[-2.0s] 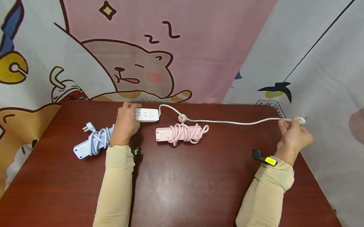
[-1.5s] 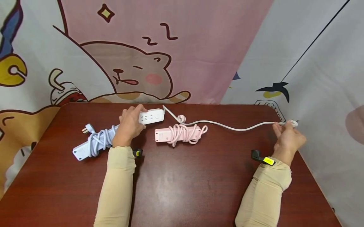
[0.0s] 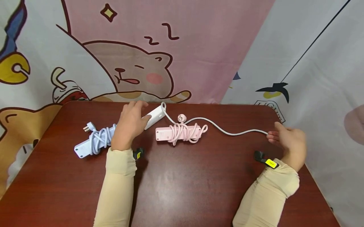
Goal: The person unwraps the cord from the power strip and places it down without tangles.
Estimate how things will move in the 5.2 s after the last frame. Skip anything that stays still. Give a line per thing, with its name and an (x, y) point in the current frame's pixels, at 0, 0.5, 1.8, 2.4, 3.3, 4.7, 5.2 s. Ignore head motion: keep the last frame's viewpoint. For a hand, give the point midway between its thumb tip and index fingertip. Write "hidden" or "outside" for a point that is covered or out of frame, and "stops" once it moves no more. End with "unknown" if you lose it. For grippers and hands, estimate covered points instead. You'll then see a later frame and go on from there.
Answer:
pink power strip with cord: (179, 133) (179, 133) (179, 133) (178, 124) (180, 117) (175, 100) (174, 101)
left hand: (152, 111) (166, 123) (174, 135) (170, 122) (167, 111) (160, 99) (161, 99)
right hand: (278, 126) (214, 119) (196, 130) (199, 120) (207, 113) (189, 112) (196, 110)

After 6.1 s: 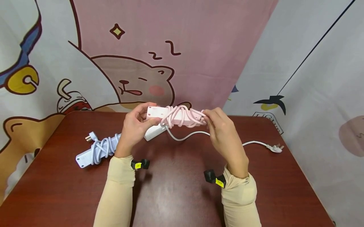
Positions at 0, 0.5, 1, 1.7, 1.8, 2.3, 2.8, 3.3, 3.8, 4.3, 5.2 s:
pink power strip with cord: (175, 116) (173, 120) (172, 119) (167, 111) (166, 111) (166, 109) (165, 107) (165, 107) (167, 112) (171, 120) (163, 114)
left hand: (162, 113) (160, 115) (159, 113) (151, 108) (150, 108) (149, 106) (150, 105) (150, 106) (153, 109) (157, 114) (147, 109)
right hand: (208, 116) (218, 112) (225, 111) (215, 121) (214, 123) (206, 122) (203, 124) (204, 125) (216, 113) (232, 106) (230, 113)

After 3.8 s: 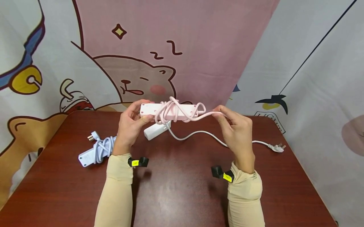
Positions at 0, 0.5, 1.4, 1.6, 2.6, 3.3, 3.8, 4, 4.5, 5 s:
pink power strip with cord: (169, 112) (172, 119) (164, 113) (165, 112) (164, 108) (171, 107) (177, 109) (175, 109) (170, 114) (169, 116)
left hand: (155, 109) (159, 113) (149, 108) (149, 108) (149, 105) (157, 106) (163, 107) (161, 107) (155, 108) (153, 109)
right hand: (217, 113) (234, 106) (231, 112) (229, 115) (219, 131) (203, 120) (184, 120) (195, 113) (220, 106) (221, 106)

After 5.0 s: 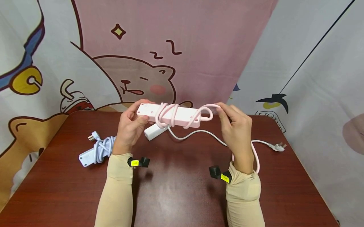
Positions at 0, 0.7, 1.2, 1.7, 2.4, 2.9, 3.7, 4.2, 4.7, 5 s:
pink power strip with cord: (169, 115) (164, 108) (164, 106) (167, 108) (175, 119) (175, 122) (172, 118) (168, 112) (165, 107) (161, 102)
left hand: (152, 108) (146, 104) (147, 103) (151, 105) (162, 113) (162, 113) (157, 110) (152, 106) (149, 103) (145, 102)
right hand: (220, 106) (213, 116) (206, 128) (213, 121) (235, 107) (241, 106) (237, 110) (226, 123) (223, 131) (225, 134)

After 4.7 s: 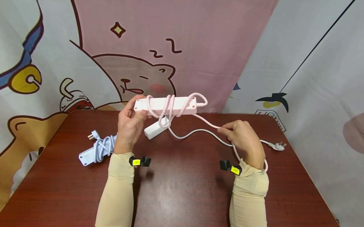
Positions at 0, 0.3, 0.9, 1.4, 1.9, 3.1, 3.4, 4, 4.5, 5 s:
pink power strip with cord: (166, 106) (161, 102) (160, 101) (172, 118) (173, 122) (176, 118) (177, 119) (177, 119) (180, 127) (175, 125)
left hand: (149, 103) (145, 101) (145, 101) (157, 110) (158, 113) (162, 113) (164, 114) (166, 115) (169, 119) (163, 117)
right hand: (223, 130) (225, 134) (232, 130) (245, 115) (248, 115) (232, 109) (200, 121) (197, 123) (203, 121) (210, 118)

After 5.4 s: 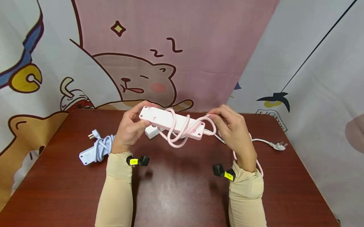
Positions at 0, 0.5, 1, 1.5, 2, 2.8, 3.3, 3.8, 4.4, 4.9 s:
pink power strip with cord: (172, 122) (167, 114) (164, 107) (165, 106) (168, 108) (174, 121) (173, 122) (173, 121) (168, 115) (163, 106)
left hand: (157, 114) (150, 108) (147, 103) (150, 103) (154, 106) (161, 115) (158, 114) (156, 113) (151, 109) (147, 103)
right hand: (213, 116) (215, 115) (208, 121) (200, 131) (206, 124) (224, 108) (222, 108) (212, 113) (206, 123) (205, 126)

